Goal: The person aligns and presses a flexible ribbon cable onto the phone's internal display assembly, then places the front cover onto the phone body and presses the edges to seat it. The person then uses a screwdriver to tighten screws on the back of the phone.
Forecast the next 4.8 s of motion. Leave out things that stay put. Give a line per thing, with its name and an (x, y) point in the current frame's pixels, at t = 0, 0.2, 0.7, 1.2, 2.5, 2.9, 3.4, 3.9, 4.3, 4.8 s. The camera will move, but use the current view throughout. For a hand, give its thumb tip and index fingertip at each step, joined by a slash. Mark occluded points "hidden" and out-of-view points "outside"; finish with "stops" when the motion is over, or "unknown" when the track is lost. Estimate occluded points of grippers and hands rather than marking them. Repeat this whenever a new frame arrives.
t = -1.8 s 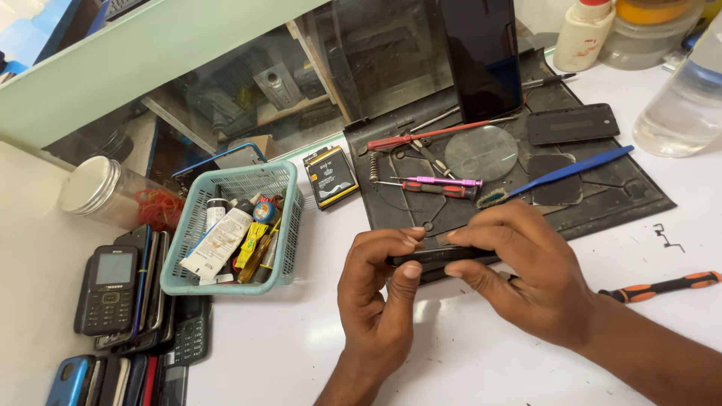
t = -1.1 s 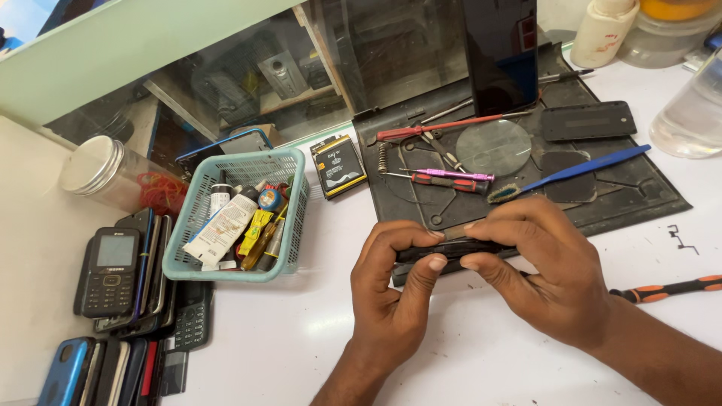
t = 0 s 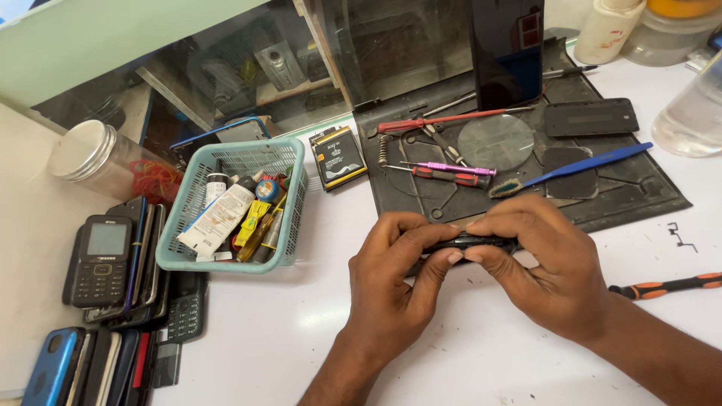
left hand: (456, 250)/(451, 231) (456, 249)/(451, 235) (446, 245)/(431, 220) (443, 244)/(438, 228) (456, 260)/(445, 240) (456, 256)/(443, 242) (457, 242)/(448, 227) (468, 249)/(459, 227) (468, 258)/(457, 237) (470, 263)/(456, 245)
right hand: (472, 258)/(474, 228) (469, 261)/(472, 233) (474, 249)/(483, 225) (460, 253)/(465, 222) (474, 261)/(476, 225) (479, 258)/(482, 234) (508, 218)/(498, 203) (494, 232)/(484, 212) (504, 240)/(489, 223) (486, 259)/(481, 236)

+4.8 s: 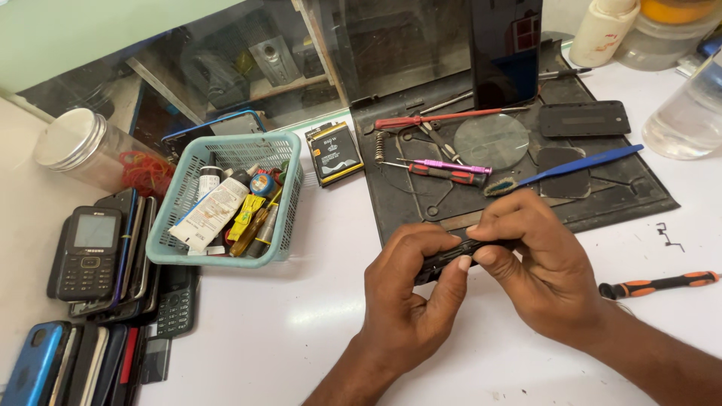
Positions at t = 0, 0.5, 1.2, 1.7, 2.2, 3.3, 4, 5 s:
small black phone: (463, 250) (469, 232) (470, 239) (469, 236) (476, 242) (472, 247) (454, 263) (443, 310)
left hand: (465, 260)/(451, 243) (445, 243)/(438, 222) (460, 255)/(451, 233) (459, 250)/(450, 227) (466, 258)/(451, 236) (451, 260)/(442, 240) (454, 265)/(446, 252) (432, 309)/(409, 289)
right hand: (480, 257)/(476, 234) (489, 234)/(488, 214) (500, 243)/(491, 219) (514, 224)/(502, 202) (515, 238)/(512, 215) (490, 260)/(496, 232) (459, 264)/(467, 246) (573, 226)/(565, 206)

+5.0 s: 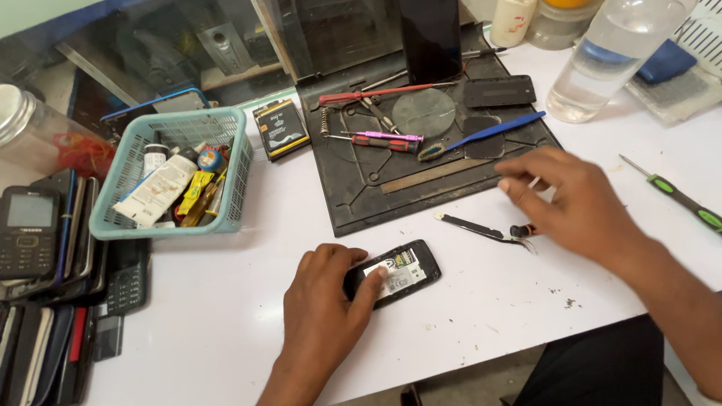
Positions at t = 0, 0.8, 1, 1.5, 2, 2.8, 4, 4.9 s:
small black phone: (395, 274) (403, 273) (405, 272) (407, 271) (416, 265) (404, 243) (408, 246) (413, 244)
left hand: (384, 274)/(364, 258) (410, 302)/(381, 256) (411, 301)/(383, 257) (412, 300)/(384, 257) (416, 299)/(387, 235) (405, 275)/(371, 224) (410, 279)/(377, 224) (417, 276)/(383, 223)
right hand: (502, 190)/(496, 174) (476, 173)/(472, 158) (484, 156)/(477, 149) (474, 146)/(470, 139) (488, 192)/(499, 194) (439, 354)/(433, 343) (476, 238)/(479, 232) (479, 233)/(469, 222)

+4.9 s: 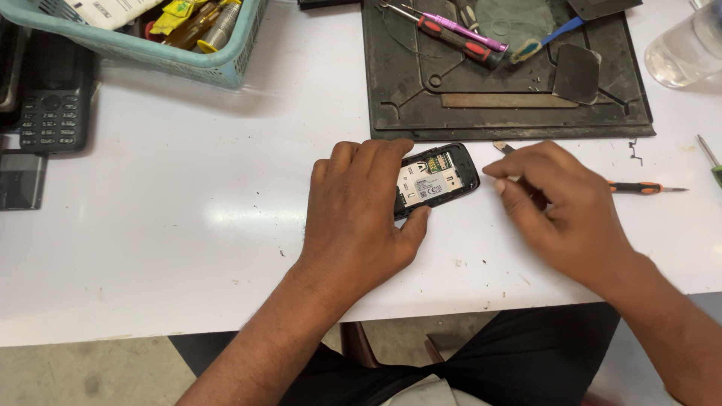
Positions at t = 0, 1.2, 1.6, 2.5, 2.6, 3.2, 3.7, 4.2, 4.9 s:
small black phone: (430, 179) (427, 180) (426, 180) (390, 190) (390, 188) (418, 188) (433, 190) (430, 188) (413, 189)
orange and black screwdriver: (630, 187) (630, 187) (630, 187) (630, 187) (621, 181) (627, 117) (586, 88) (546, 133) (668, 140)
left hand: (420, 214)/(404, 146) (417, 218)/(401, 149) (417, 217)/(402, 148) (386, 222)/(369, 151) (386, 223)/(371, 150) (429, 211)/(449, 135) (444, 219)/(461, 131) (442, 216)/(459, 142) (419, 209)/(432, 162)
right hand: (500, 187)/(491, 173) (493, 201)/(488, 177) (485, 213)/(475, 192) (593, 212)/(595, 183) (586, 200)/(587, 179) (495, 180)/(489, 166) (506, 183)/(508, 164) (462, 184)/(491, 186) (631, 171)/(666, 174)

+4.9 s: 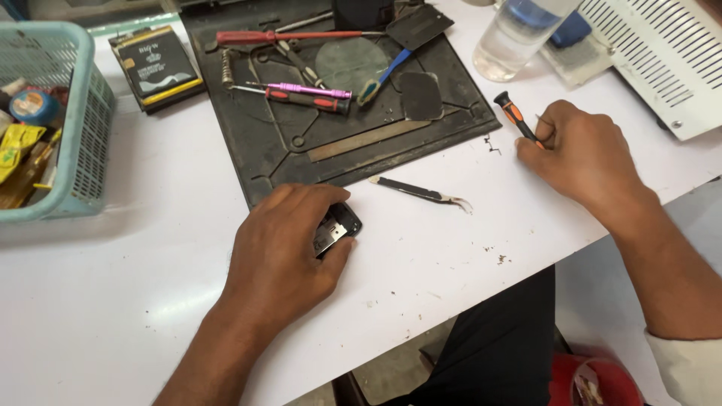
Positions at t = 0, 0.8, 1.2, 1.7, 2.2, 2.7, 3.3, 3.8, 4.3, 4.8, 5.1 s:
small black phone: (333, 230) (342, 224) (348, 222) (352, 218) (354, 217) (357, 214) (360, 212) stops
orange and black screwdriver: (520, 122) (525, 105) (525, 105) (525, 105) hidden hidden hidden hidden hidden hidden hidden
green and black screwdriver: hidden (524, 142) (441, 191) (441, 190) (421, 182) (399, 196) (383, 212) (382, 212) (382, 212) (389, 207) (381, 211)
left hand: (346, 246)/(341, 200) (355, 243)/(351, 188) (360, 241)/(355, 181) (362, 240)/(358, 178) (361, 238)/(358, 174) (365, 236)/(359, 171) (366, 233)/(361, 168) (364, 232)/(362, 165) (364, 232)/(363, 173) (366, 233)/(365, 171) (364, 234)/(361, 167)
right hand: (518, 146)/(545, 140) (521, 156)/(528, 140) (435, 205)/(443, 192) (438, 210)/(444, 194) (428, 195)/(429, 180) (418, 200)/(409, 178) (415, 205)/(436, 176) (438, 202)/(404, 201) (414, 198)/(404, 173) (418, 198)/(410, 171) (425, 195)/(437, 174)

